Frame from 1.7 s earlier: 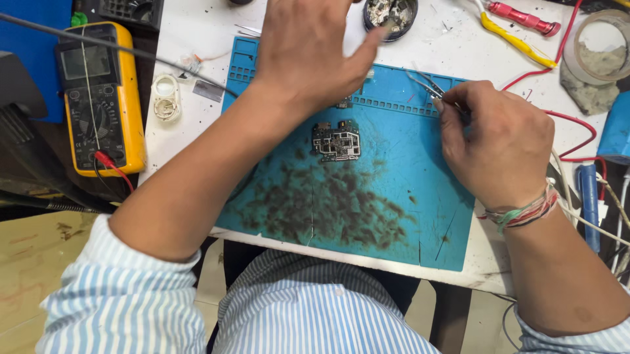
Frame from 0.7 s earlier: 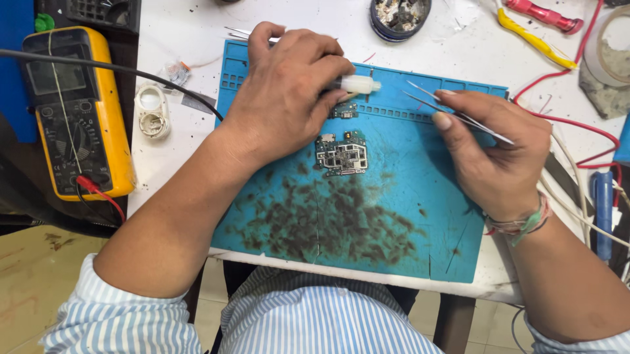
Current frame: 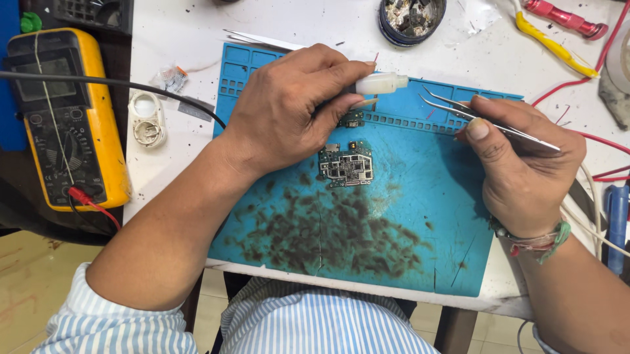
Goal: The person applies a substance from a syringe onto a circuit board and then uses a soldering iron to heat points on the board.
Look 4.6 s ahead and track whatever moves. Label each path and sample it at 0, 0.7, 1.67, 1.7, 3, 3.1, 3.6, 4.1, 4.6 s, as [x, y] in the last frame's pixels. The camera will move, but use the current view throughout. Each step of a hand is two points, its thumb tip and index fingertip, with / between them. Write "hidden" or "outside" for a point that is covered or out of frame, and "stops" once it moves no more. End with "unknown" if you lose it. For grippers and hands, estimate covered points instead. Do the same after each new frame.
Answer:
clear plastic syringe: [360, 86] [361, 92] [363, 96] [364, 95] [364, 100] [363, 101] [364, 102] [362, 99] [343, 65]
curved metal tweezers: [489, 123] [483, 121] [481, 119] [481, 118] [479, 120] [480, 119] [480, 120] [491, 120] [465, 138]
left hand: [361, 103]/[370, 68] [360, 108]/[369, 76] [360, 112]/[368, 80] [360, 112]/[368, 80] [352, 114]/[370, 85] [351, 113]/[369, 84] [352, 113]/[369, 87] [353, 111]/[365, 84] [345, 98]/[358, 50]
right hand: [473, 127]/[479, 103] [470, 123]/[469, 105] [464, 120]/[463, 109] [464, 120]/[463, 110] [457, 121]/[458, 106] [458, 121]/[460, 106] [458, 120]/[459, 107] [476, 120]/[472, 109] [450, 140]/[451, 125]

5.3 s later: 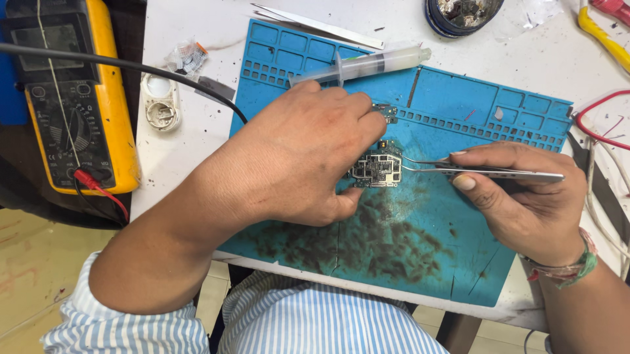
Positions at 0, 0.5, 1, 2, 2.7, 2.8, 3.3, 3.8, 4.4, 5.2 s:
curved metal tweezers: [482, 171] [467, 180] [476, 188] [463, 185] [462, 186] [460, 186] [458, 188] [490, 179] [484, 174] [465, 185]
left hand: [350, 192]/[357, 140] [356, 194]/[356, 144] [358, 194]/[359, 143] [364, 191]/[372, 143] [365, 191]/[369, 145] [364, 191]/[368, 146] [367, 193]/[367, 145] [353, 196]/[375, 141] [360, 198]/[368, 141] [367, 195]/[365, 140]
right hand: [461, 178]/[462, 158] [442, 183]/[448, 165] [454, 190]/[453, 174] [445, 189]/[440, 174] [444, 191]/[439, 177] [444, 192]/[438, 178] [445, 192]/[438, 178] [471, 174]/[470, 160] [455, 171]/[461, 157] [433, 176]/[441, 167]

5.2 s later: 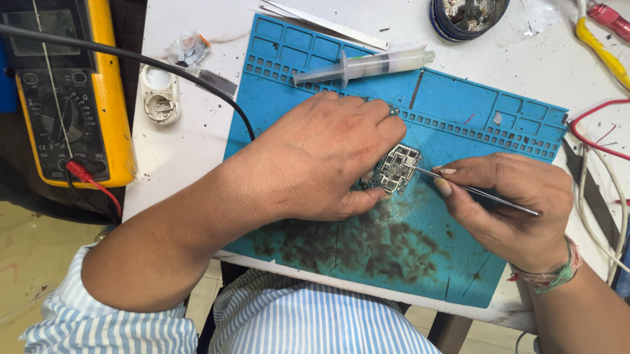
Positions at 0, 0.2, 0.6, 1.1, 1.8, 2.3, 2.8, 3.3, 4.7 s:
curved metal tweezers: [475, 191] [471, 193] [469, 197] [473, 191] [464, 206] [461, 211] [459, 213] [459, 213] [501, 96]
circuit board with metal shield frames: [394, 168] [393, 168] [393, 167] [393, 169] [393, 177] [398, 179] [398, 179] [399, 178] [402, 185]
left hand: [378, 197]/[380, 142] [378, 196]/[380, 141] [379, 197]/[379, 142] [387, 210]/[372, 138] [388, 214]/[372, 151] [384, 208]/[378, 165] [384, 209]/[380, 163] [385, 208]/[381, 162] [396, 219]/[390, 158]
right hand: [444, 181]/[452, 172] [441, 184]/[449, 176] [440, 187]/[449, 180] [447, 177]/[456, 170] [437, 188]/[447, 185] [436, 194]/[444, 186] [433, 195]/[443, 189] [432, 196]/[442, 189] [529, 161]/[565, 130]

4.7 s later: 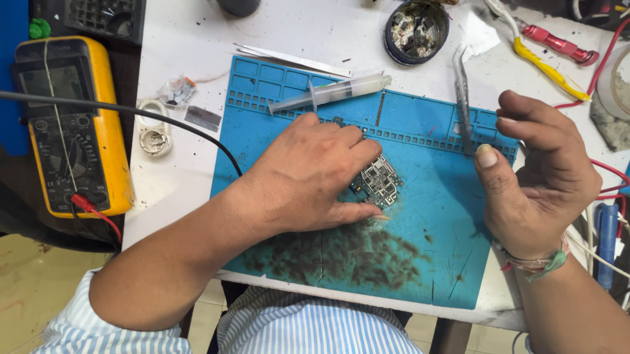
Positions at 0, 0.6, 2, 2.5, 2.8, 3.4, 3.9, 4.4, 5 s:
circuit board with metal shield frames: [377, 182] [389, 207] [389, 207] [361, 192] [368, 183] [366, 179] stops
black-handled soldering iron: hidden hidden [534, 207] [512, 192] [507, 192] [479, 207] stops
left hand: [375, 215]/[365, 159] [84, 171]/[46, 139] outside/[470, 302] [345, 224]/[369, 158] [364, 224]/[362, 140] [344, 215]/[363, 140] [349, 212]/[365, 141] [364, 214]/[382, 131] [362, 212]/[379, 134]
right hand: [482, 150]/[508, 120] [478, 187]/[499, 169] [458, 220]/[499, 209] [499, 172]/[516, 164] [494, 177]/[510, 163] [441, 194]/[453, 188] [434, 196]/[445, 192] stops

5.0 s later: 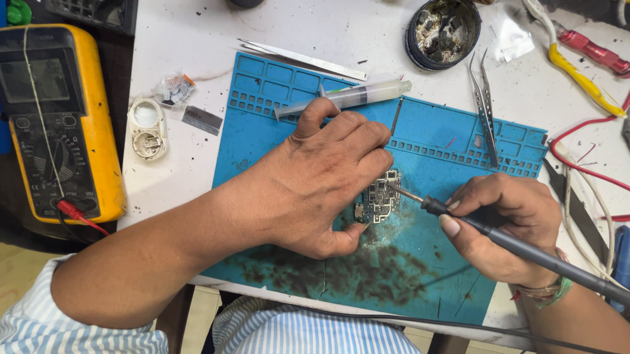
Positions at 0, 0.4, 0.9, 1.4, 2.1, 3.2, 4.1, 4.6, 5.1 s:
black-handled soldering iron: [496, 236] [497, 237] [498, 239] [499, 237] [499, 238] [483, 246] stops
left hand: [372, 236]/[395, 152] [373, 236]/[395, 153] [374, 236]/[394, 155] [359, 233]/[372, 161] [357, 234]/[367, 163] [348, 227]/[366, 172] stops
right hand: [450, 216]/[462, 212] [452, 218]/[463, 213] [453, 219]/[465, 214] [454, 217]/[465, 213] [460, 218]/[471, 212] [440, 223]/[455, 217] [437, 222]/[451, 216] stops

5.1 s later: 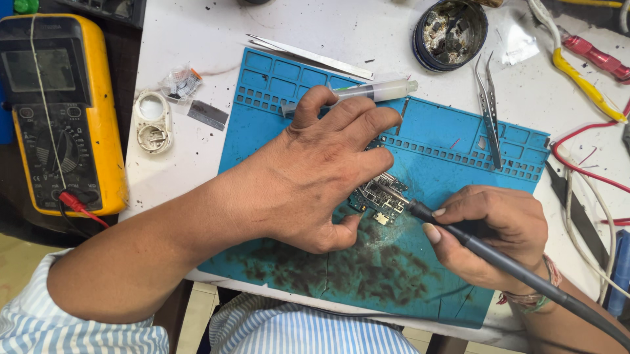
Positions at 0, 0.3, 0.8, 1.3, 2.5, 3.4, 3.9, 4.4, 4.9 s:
left hand: [347, 226]/[367, 171] [348, 226]/[368, 170] [348, 224]/[367, 169] [349, 225]/[367, 170] [349, 226]/[367, 169] [349, 227]/[367, 168] [347, 226]/[368, 163] [346, 227]/[370, 164] [357, 231]/[383, 163]

